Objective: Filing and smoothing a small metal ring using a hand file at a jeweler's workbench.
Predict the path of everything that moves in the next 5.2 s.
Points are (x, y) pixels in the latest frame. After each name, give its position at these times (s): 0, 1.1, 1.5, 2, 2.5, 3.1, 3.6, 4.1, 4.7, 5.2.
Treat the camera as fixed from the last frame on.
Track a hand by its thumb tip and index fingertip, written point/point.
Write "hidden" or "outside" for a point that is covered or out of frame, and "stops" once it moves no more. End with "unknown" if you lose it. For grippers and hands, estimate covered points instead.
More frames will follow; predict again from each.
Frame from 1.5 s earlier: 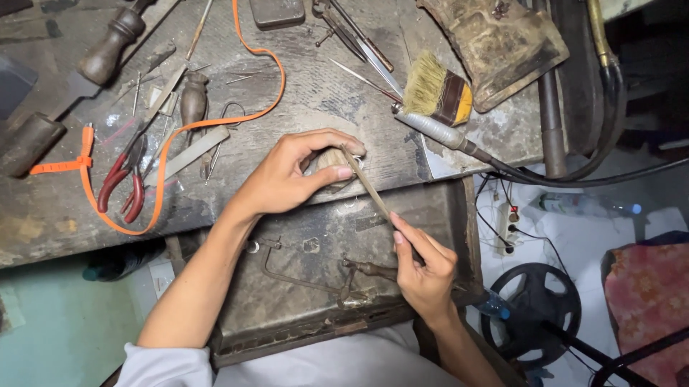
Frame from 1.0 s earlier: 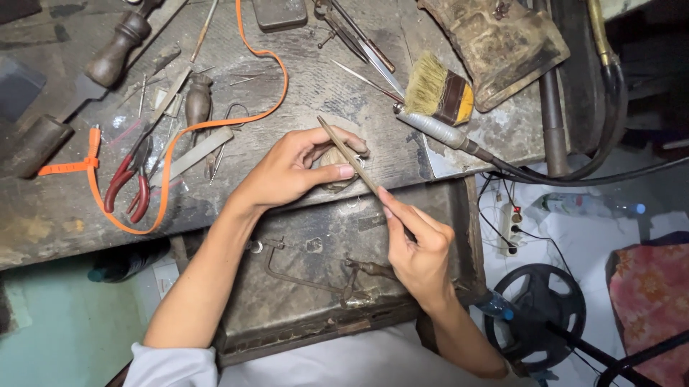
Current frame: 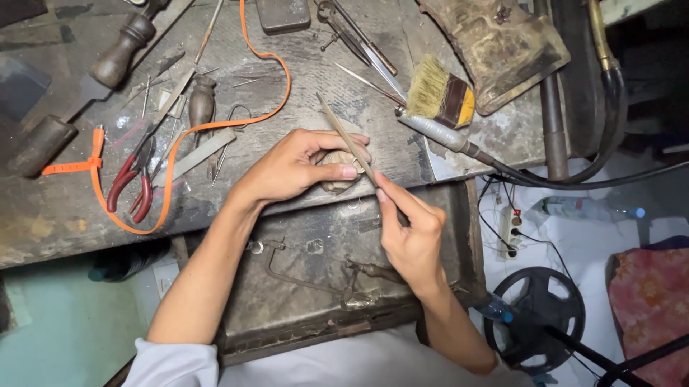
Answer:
flat metal hand file: (350, 143) (358, 162) (349, 143) (351, 150) (356, 156) (366, 184) (367, 186) (371, 187) (363, 164) (366, 170)
right hand: (382, 191)/(373, 176) (387, 212)/(378, 195) (379, 196)/(371, 179) (381, 200)/(372, 183) (383, 205)/(375, 187) (392, 228)/(383, 213) (394, 228)/(385, 210) (395, 228)/(386, 212) (388, 213)/(380, 197) (390, 212)/(384, 197)

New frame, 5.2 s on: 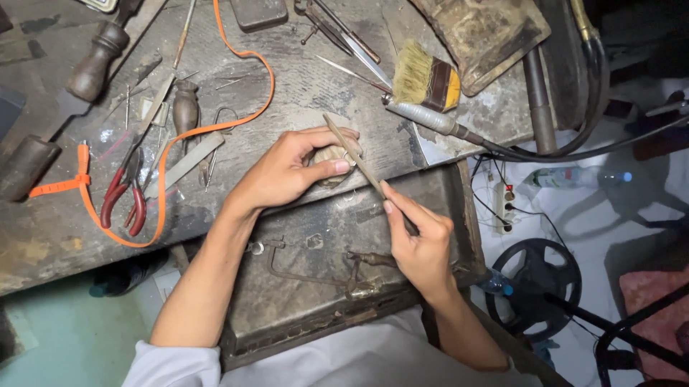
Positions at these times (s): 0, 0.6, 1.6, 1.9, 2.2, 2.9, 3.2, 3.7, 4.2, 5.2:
flat metal hand file: (360, 161) (354, 159) (364, 167) (337, 128) (369, 172) (341, 131) (360, 156) (360, 157) (351, 144) (343, 131)
right hand: (387, 201)/(380, 187) (386, 205)/(377, 190) (390, 211)/(382, 196) (375, 176)/(366, 161) (394, 213)/(386, 198) (375, 180)/(365, 163) (388, 203)/(381, 186) (385, 199)/(376, 184) (382, 188)/(371, 172) (378, 181)/(369, 165)

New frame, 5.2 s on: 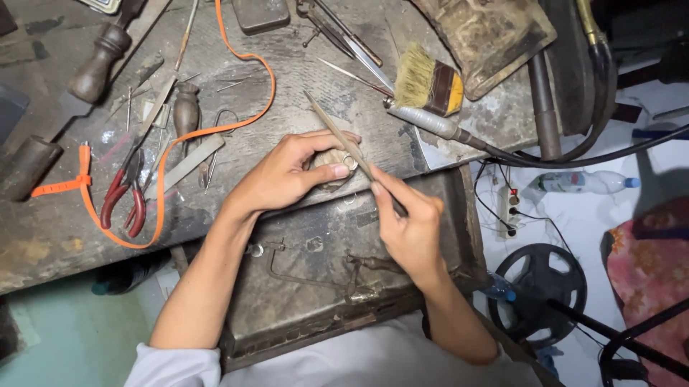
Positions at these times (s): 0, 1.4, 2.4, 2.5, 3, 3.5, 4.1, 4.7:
flat metal hand file: (341, 137) (351, 156) (338, 137) (336, 134) (341, 138) (353, 156) (363, 169) (350, 148)
right hand: (376, 187)/(367, 171) (383, 201)/(375, 186) (372, 186)/(365, 170) (369, 183)/(362, 166) (374, 188)/(367, 172) (382, 200)/(374, 186) (387, 208)/(382, 194) (379, 192)/(372, 177)

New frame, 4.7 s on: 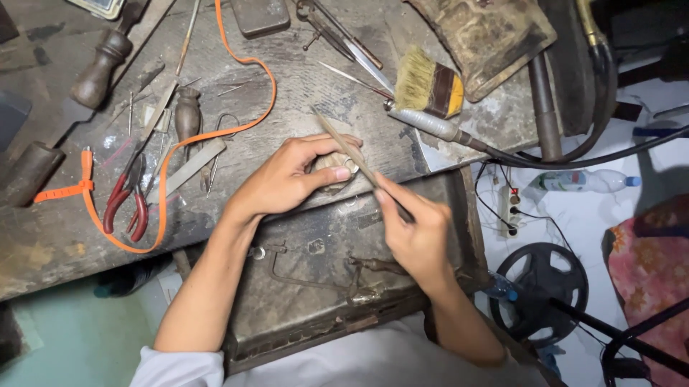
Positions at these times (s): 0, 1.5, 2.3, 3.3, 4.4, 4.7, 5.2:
flat metal hand file: (349, 151) (362, 191) (364, 195) (364, 197) (353, 172) (367, 200) (367, 195)
left hand: (348, 174)/(362, 158) (349, 177)/(343, 172) stops
right hand: (378, 194)/(371, 179) (379, 225)/(372, 208) (377, 225)/(370, 208) (380, 226)/(374, 210) (375, 210)/(368, 195) (382, 227)/(374, 212) (384, 222)/(375, 205)

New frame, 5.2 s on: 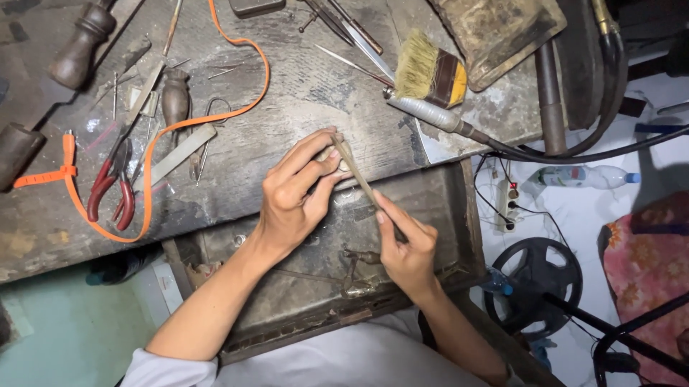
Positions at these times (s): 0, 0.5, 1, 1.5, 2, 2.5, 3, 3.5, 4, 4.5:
flat metal hand file: (364, 185) (362, 178) (354, 166) (350, 156) (350, 151) (346, 144) (352, 156) (355, 164) (363, 182) (363, 182)
right hand: (380, 214)/(372, 196) (376, 211)/(371, 193) (373, 202)/(368, 184) (373, 197)/(368, 180) (373, 192)/(367, 173) (368, 188)/(363, 166) (373, 198)/(367, 176) (374, 205)/(369, 184) (378, 216)/(373, 195) (376, 213)/(371, 194)

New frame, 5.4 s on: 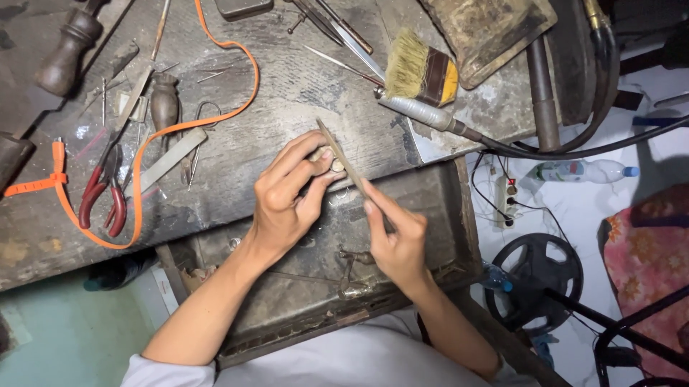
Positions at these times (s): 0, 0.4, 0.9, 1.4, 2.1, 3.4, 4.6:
flat metal hand file: (348, 166) (346, 166) (337, 147) (335, 149) (348, 171) (357, 190) (346, 170)
right hand: (367, 205)/(361, 185) (367, 207)/(362, 186) (361, 187)/(354, 165) (360, 190)/(352, 168) (366, 207)/(361, 189) (370, 220)/(365, 202) (367, 208)/(361, 184)

